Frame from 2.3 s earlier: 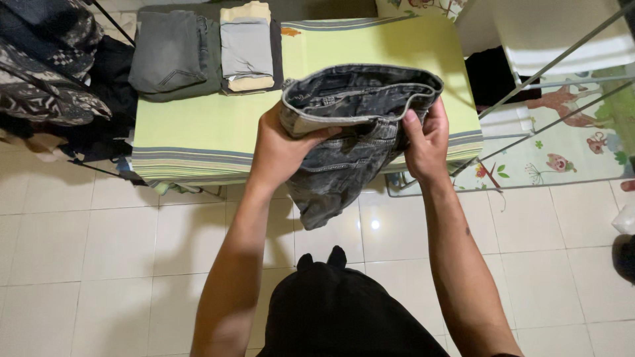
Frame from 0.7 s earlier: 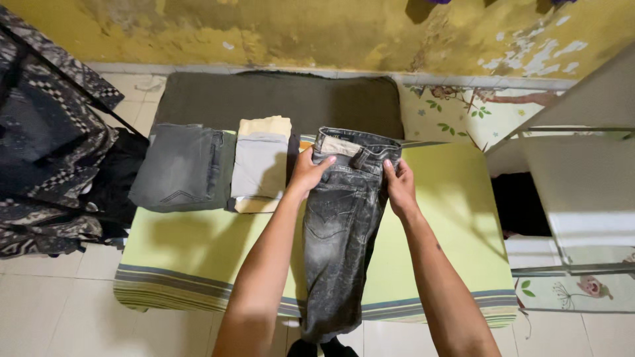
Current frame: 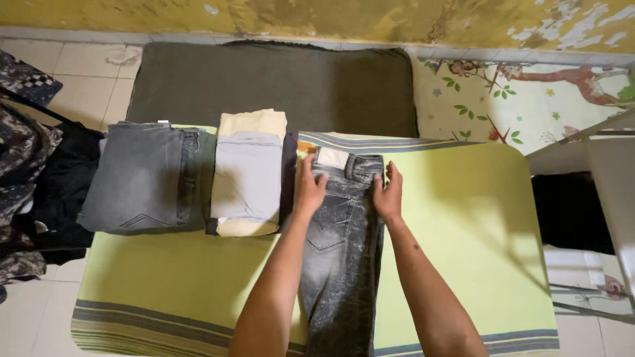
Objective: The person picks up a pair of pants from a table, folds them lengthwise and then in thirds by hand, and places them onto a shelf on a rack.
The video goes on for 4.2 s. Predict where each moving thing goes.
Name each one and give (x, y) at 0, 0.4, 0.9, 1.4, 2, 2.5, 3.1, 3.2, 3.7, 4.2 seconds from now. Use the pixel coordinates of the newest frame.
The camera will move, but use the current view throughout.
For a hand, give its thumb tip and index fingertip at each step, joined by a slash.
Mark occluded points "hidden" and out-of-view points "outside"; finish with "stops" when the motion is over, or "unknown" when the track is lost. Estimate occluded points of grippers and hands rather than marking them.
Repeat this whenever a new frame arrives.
dark acid-wash jeans: (342, 253) (338, 254) (335, 257) (336, 262) (332, 272) (337, 278) (351, 310) (354, 320) (360, 348) (356, 253)
left hand: (328, 176)/(316, 158) (341, 226)/(334, 205) (338, 285)/(330, 259) (340, 334)/(330, 308) outside/(302, 353) outside/(307, 355) outside/(328, 353) (341, 356)/(324, 344) (336, 308)/(318, 287) (332, 208)/(326, 196)
right hand: (375, 176)/(385, 163) (343, 222)/(350, 201) (339, 271)/(345, 247) (343, 323)/(350, 298) outside/(370, 347) outside/(374, 355) outside/(405, 354) outside/(412, 352) (399, 333)/(418, 300) (398, 227)/(410, 203)

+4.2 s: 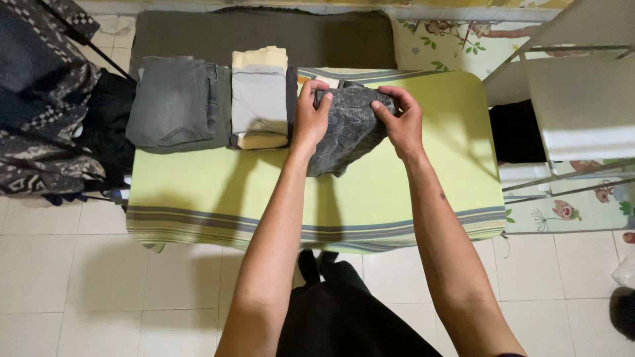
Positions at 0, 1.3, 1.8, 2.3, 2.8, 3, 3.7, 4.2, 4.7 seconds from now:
dark acid-wash jeans: (347, 127) (333, 110) (331, 115) (330, 112) (333, 109) (332, 111) (326, 113) (326, 120) (334, 120)
left hand: (331, 96)/(327, 89) (325, 77)/(319, 70) (326, 77)/(317, 62) (327, 91)/(323, 74) (328, 104)/(324, 86) (328, 106)/(322, 89) (318, 154)/(295, 149) (320, 163)/(313, 161) (324, 162)/(306, 153)
right hand: (373, 104)/(380, 89) (348, 85)/(358, 72) (342, 86)/(357, 66) (331, 92)/(336, 77) (335, 103)/(339, 89) (337, 105)/(343, 90) (338, 150)/(353, 139) (331, 159)/(342, 149) (341, 165)/(362, 146)

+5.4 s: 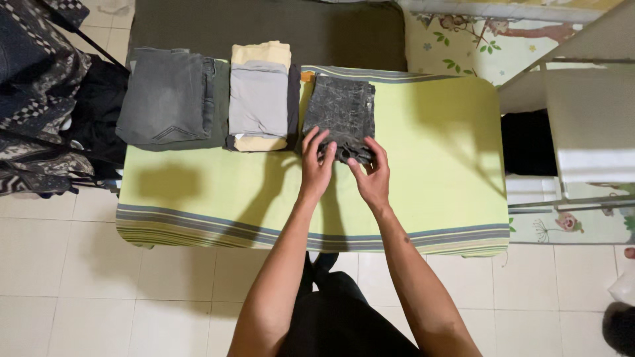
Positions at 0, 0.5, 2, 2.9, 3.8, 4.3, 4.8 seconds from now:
dark acid-wash jeans: (339, 119) (336, 96) (328, 103) (335, 115) (320, 114) (289, 125) (238, 121)
left hand: (334, 144)/(329, 132) (327, 104)/(321, 89) (320, 113)/(322, 92) (324, 101)/(301, 97) (304, 97)/(281, 91) (271, 107)/(252, 101) (218, 106)/(198, 101)
right hand: (349, 161)/(365, 139) (352, 104)/(365, 97) (326, 112)/(332, 96) (346, 106)/(363, 111) (334, 103)/(349, 104) (304, 114)/(320, 116) (249, 110)/(269, 109)

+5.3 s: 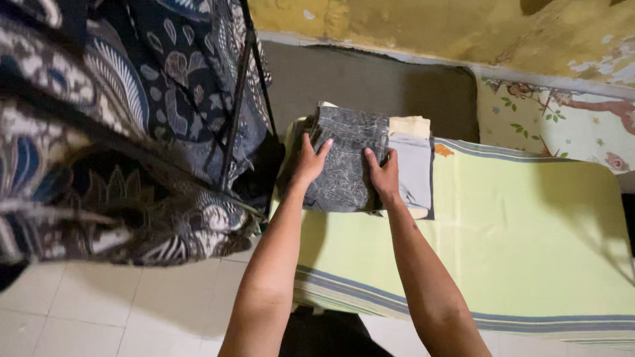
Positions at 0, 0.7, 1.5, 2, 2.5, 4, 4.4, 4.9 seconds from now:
dark acid-wash jeans: (346, 160) (334, 147) (333, 145) (333, 146) (328, 142) (335, 148) stops
stack of folded grey pants: (322, 167) (322, 167) (322, 167) (322, 167) (322, 167) (332, 151) stops
left hand: (330, 143)/(307, 133) (332, 142)/(333, 121) (333, 147)/(333, 123) (333, 148)/(332, 125) (331, 145)/(330, 121) (317, 141)/(287, 143) (319, 144)/(291, 150) (314, 141)/(298, 138)
right hand: (367, 151)/(379, 150) (334, 142)/(341, 121) (339, 143)/(356, 124) (337, 148)/(344, 127) (336, 142)/(348, 123) (351, 146)/(370, 145) (358, 149)/(366, 147) (361, 147)/(363, 150)

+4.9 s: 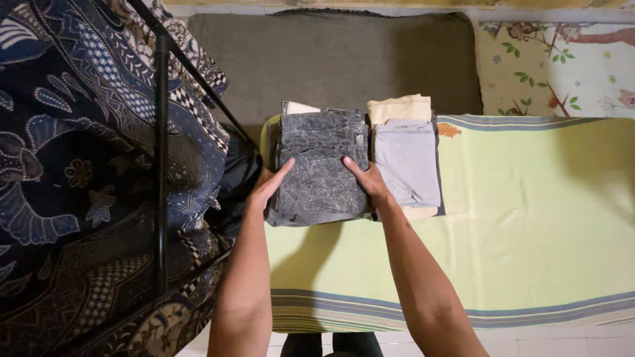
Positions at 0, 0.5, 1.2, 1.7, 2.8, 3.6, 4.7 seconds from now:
dark acid-wash jeans: (320, 162) (319, 155) (314, 163) (330, 193) (404, 266) (412, 326) (532, 351)
stack of folded grey pants: (317, 172) (317, 167) (314, 180) (329, 219) (414, 309) outside outside
left hand: (292, 162)/(275, 156) (284, 156)/(274, 155) (275, 169)/(263, 163) (285, 203)/(273, 186) (360, 280)/(331, 253) (364, 348)/(333, 302) outside/(451, 331)
right hand: (346, 160)/(349, 159) (348, 155)/(349, 156) (354, 165)/(345, 170) (374, 201)/(359, 198) (457, 279)/(430, 258) (469, 350)/(441, 316) outside/(554, 332)

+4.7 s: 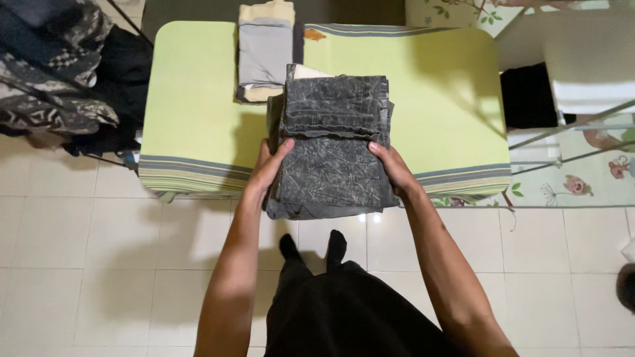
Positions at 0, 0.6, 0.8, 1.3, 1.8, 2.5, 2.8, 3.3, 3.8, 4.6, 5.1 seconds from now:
dark acid-wash jeans: (334, 141) (386, 158) (403, 159) (446, 158) (473, 157) (494, 162) (522, 176) (566, 187) (613, 198) outside outside
stack of folded grey pants: (330, 158) (376, 172) (396, 175) (439, 174) (463, 170) (486, 173) (516, 187) (559, 198) (606, 210) outside outside
left hand: (291, 142)/(281, 136) (346, 157)/(323, 142) (367, 160)/(343, 147) (411, 159)/(385, 149) (442, 156)/(405, 146) (468, 161)/(427, 153) (495, 174)/(461, 164) (540, 190)/(494, 179) (595, 199)/(552, 186) outside/(618, 185) outside/(631, 189)
right hand: (372, 144)/(367, 142) (423, 166)/(411, 162) (442, 166)/(429, 162) (488, 163)/(472, 158) (515, 162)/(493, 157) (540, 169)/(516, 164) (574, 178)/(545, 171) (625, 190)/(587, 182) outside/(626, 192) outside outside

